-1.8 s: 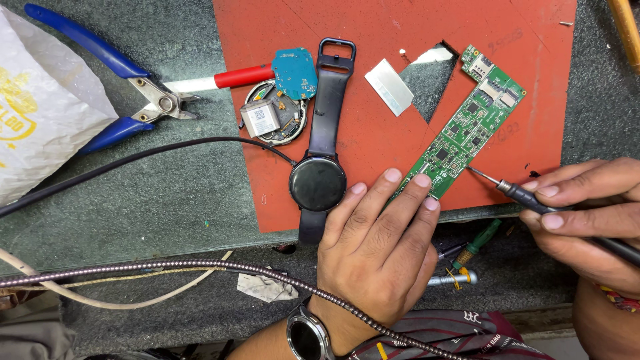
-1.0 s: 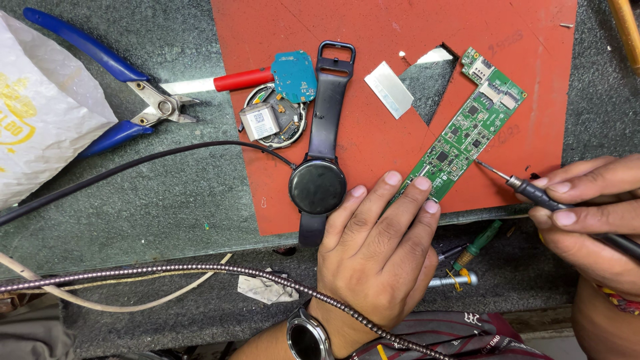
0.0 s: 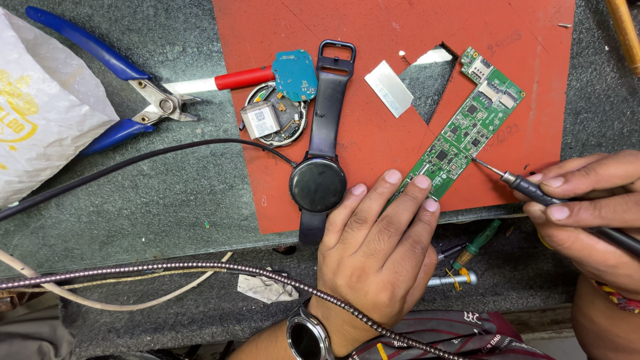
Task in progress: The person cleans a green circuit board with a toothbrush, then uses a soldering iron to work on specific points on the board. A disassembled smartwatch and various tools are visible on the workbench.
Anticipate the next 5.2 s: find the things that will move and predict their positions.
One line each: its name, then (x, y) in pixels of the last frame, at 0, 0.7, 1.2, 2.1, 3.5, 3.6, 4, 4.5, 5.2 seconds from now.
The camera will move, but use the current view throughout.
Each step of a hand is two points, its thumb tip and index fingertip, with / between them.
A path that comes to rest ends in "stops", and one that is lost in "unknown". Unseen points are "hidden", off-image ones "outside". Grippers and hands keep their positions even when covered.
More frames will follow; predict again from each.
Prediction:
right hand: (529, 211)/(550, 210) (534, 213)/(560, 212) (534, 215)/(557, 212) (535, 213)/(560, 211) (540, 210)/(565, 208) (539, 209)/(563, 207) (537, 210)/(560, 209) (539, 210)/(563, 208) (542, 202)/(565, 204)

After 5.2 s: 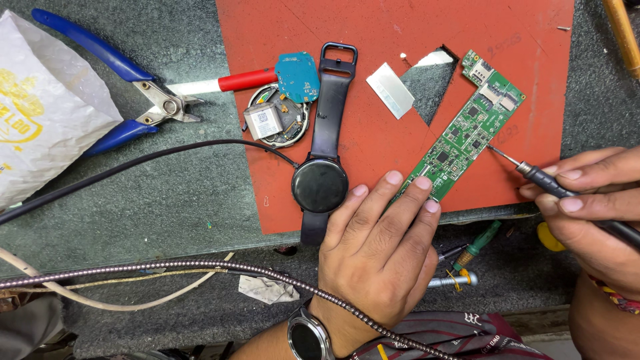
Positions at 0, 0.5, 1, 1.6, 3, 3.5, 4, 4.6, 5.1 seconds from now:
black soldering iron: (566, 197) (571, 190) (570, 212) (556, 228) (553, 219) (553, 219) (554, 218) stops
right hand: (543, 202)/(566, 204) (555, 201)/(577, 202) (547, 216)/(573, 217) (517, 228)/(548, 225) (520, 223)/(540, 222) (520, 223)/(537, 220) (520, 221)/(539, 219) (521, 215)/(542, 215) (523, 215)/(548, 215)

